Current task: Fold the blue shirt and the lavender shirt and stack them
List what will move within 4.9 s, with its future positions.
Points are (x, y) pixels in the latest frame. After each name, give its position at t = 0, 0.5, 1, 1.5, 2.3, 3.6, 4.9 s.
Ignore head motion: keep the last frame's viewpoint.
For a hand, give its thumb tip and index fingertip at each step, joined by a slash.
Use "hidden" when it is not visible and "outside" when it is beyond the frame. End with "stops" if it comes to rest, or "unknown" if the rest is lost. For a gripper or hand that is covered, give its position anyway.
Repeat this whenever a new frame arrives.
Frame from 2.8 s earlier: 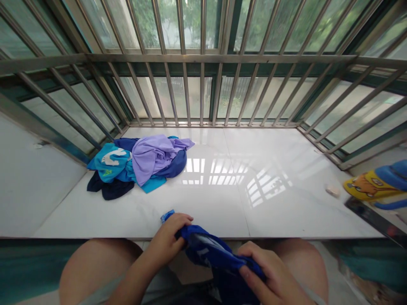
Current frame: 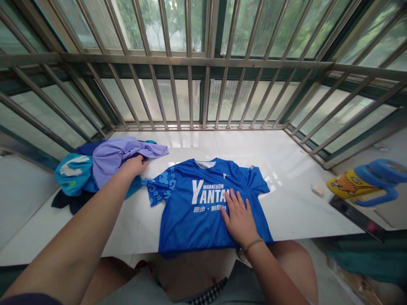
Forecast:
left hand: (149, 162)/(143, 161) (194, 188)/(194, 176) (188, 188)/(185, 175) (187, 188)/(185, 175) (183, 185)/(177, 174) stops
right hand: (222, 208)/(224, 193) (226, 215)/(226, 201) (253, 186)/(261, 180) stops

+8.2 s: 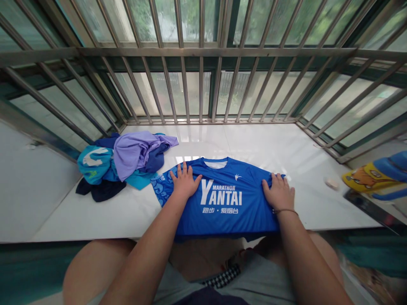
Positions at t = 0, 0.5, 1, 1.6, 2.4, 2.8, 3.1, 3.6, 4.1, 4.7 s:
left hand: (200, 174)/(190, 166) (200, 174)/(191, 165) (199, 177)/(192, 165) (201, 172)/(196, 163) (241, 178)/(238, 165) (241, 177)/(237, 165) (241, 178)/(238, 165) (238, 178)/(240, 172) stops
right hand: (265, 178)/(273, 174) (265, 179)/(273, 174) (268, 183)/(278, 179) (269, 185)/(279, 180) (284, 178)/(287, 181) unknown

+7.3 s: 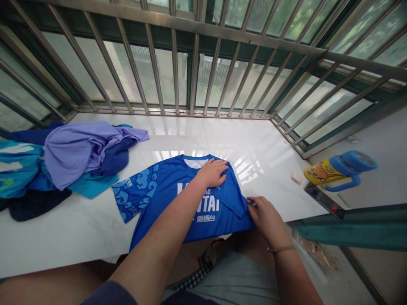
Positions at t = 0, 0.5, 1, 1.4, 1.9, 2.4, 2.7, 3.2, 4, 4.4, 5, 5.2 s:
left hand: (226, 176)/(229, 168) (226, 175)/(229, 168) (226, 176)/(229, 167) (225, 174)/(226, 167) (220, 173)/(221, 170) (123, 192)/(110, 194) (125, 189)/(123, 188) (144, 208)/(147, 201) (144, 210)/(148, 205) (141, 213)/(149, 207) (146, 211)/(148, 212) (146, 209)/(145, 216)
right hand: (249, 204)/(246, 200) (251, 201)/(250, 199) (230, 207)/(235, 188) (224, 189)/(227, 175) (221, 188)/(226, 176) stops

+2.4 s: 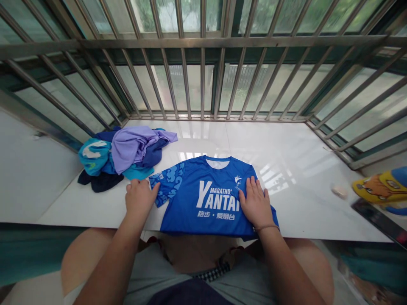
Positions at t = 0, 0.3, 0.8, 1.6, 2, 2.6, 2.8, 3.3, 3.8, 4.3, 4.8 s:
left hand: (157, 182)/(148, 182) (158, 179)/(157, 179) (172, 196)/(174, 191) (172, 199)/(175, 195) (169, 201)/(176, 198) (173, 199)/(175, 201) (173, 198)/(172, 204) (173, 198)/(172, 204) (172, 178)/(173, 181) (186, 163)/(182, 165) (187, 155)/(181, 155)

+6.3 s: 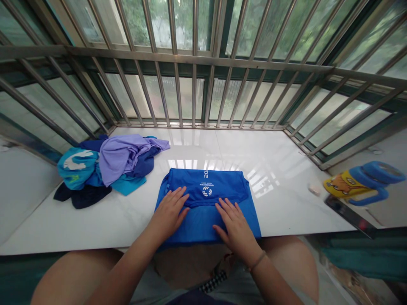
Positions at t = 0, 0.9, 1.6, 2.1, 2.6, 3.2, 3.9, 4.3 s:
left hand: (186, 208)/(190, 196) (186, 208)/(187, 197) (187, 180)/(185, 168) (174, 172)/(173, 170) (170, 153)/(172, 151) (164, 216)/(168, 215) (159, 223)/(163, 218) (147, 237)/(143, 239)
right hand: (217, 224)/(214, 204) (216, 223)/(212, 208) (226, 182)/(231, 170) (238, 176)/(235, 170) (239, 154)/(238, 154) (249, 213)/(245, 211) (250, 225)/(246, 220) (260, 235)/(262, 236)

